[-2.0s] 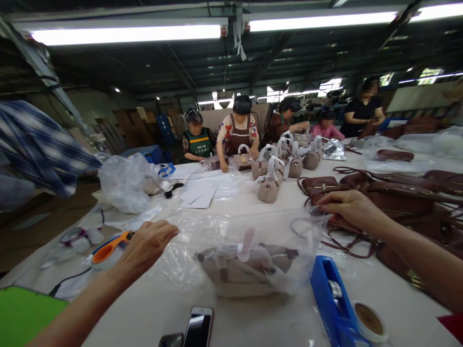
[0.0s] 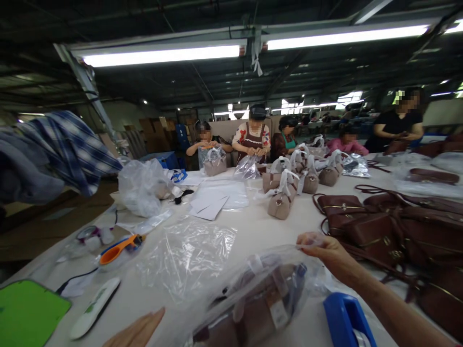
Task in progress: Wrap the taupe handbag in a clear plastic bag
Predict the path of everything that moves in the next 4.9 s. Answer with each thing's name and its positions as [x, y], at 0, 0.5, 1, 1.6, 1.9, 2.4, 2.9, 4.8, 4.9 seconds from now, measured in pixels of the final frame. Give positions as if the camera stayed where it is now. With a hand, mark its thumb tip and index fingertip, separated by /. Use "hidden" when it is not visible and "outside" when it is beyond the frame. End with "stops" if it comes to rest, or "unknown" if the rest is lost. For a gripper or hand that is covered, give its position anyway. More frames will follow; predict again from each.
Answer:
taupe handbag: [253, 308] [255, 292] [254, 299] [253, 309] [253, 309] [253, 309] [253, 263] [260, 325] [259, 325]
clear plastic bag: [250, 297] [255, 276] [252, 253] [253, 297] [253, 297] [252, 289] [252, 253] outside outside
right hand: [304, 247]/[304, 245] [255, 255]/[257, 260] [254, 278]/[255, 275] [318, 282]/[300, 221] [319, 275]/[297, 232] [308, 241]/[300, 245] [313, 228]/[317, 231] unknown

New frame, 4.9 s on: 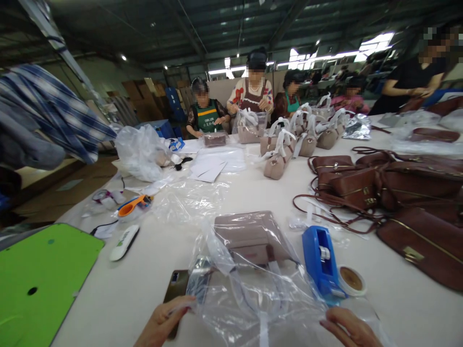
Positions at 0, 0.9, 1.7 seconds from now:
clear plastic bag: [255, 280] [244, 233] [242, 232]
left hand: [187, 303]/[196, 300] [170, 214]/[178, 219] [165, 221]/[173, 222]
right hand: [321, 309]/[323, 312] [311, 187]/[315, 193] [300, 195]/[304, 177]

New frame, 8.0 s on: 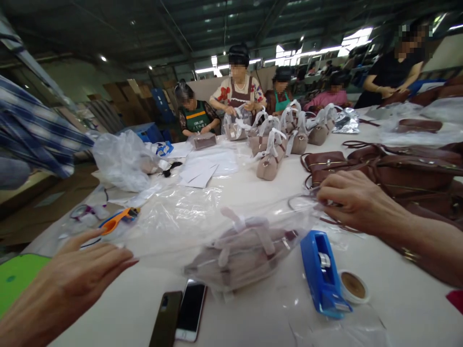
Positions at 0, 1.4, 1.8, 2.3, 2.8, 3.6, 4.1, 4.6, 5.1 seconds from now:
taupe handbag: [242, 255] [241, 254] [241, 262] [230, 262] [228, 252] [238, 256] [242, 255] [253, 250] [237, 209]
clear plastic bag: [235, 241] [239, 245] [243, 254] [235, 254] [237, 252] [244, 253] [242, 251] [262, 242] [242, 214]
right hand: [319, 202]/[325, 206] [203, 194]/[208, 197] [217, 194]/[215, 188] [236, 276]/[223, 240] [230, 241]/[220, 240] [233, 234]/[237, 216] unknown

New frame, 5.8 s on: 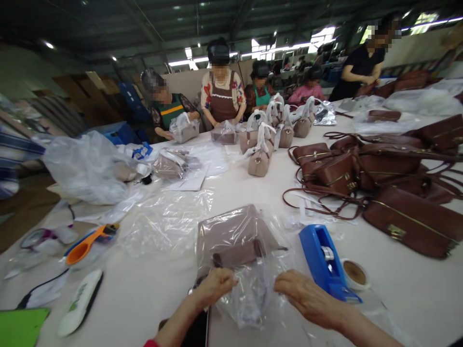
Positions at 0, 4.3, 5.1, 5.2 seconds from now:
clear plastic bag: [239, 262] [240, 250] stops
left hand: [239, 280]/[226, 291] [235, 266]/[237, 268] [224, 269]/[232, 266] [222, 267]/[228, 268]
right hand: [287, 296]/[275, 301] [237, 274]/[229, 269] [253, 257]/[241, 259] [254, 255]/[245, 260]

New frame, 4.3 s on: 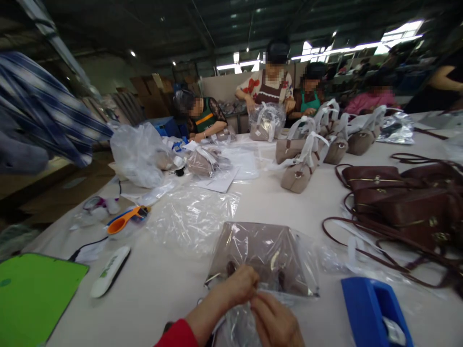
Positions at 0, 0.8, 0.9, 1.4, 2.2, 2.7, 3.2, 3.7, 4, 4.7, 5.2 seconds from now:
strip of clear tape: hidden hidden hidden hidden hidden hidden outside outside outside [261, 268] [264, 266]
left hand: [254, 297]/[256, 300] [241, 296]/[249, 295] [239, 292]/[245, 295] [243, 290]/[242, 291] [244, 267]/[244, 269] [246, 267]/[247, 270] [253, 274]/[253, 276] [254, 274]/[252, 278] [253, 276]/[253, 280] [254, 274]/[254, 279] [254, 273]/[254, 277]
right hand: [258, 314]/[249, 303] [278, 296]/[263, 292] [280, 293]/[268, 295] [270, 284]/[267, 292] [279, 280]/[272, 282] outside outside outside outside [269, 274]/[266, 282] [268, 263]/[274, 266]

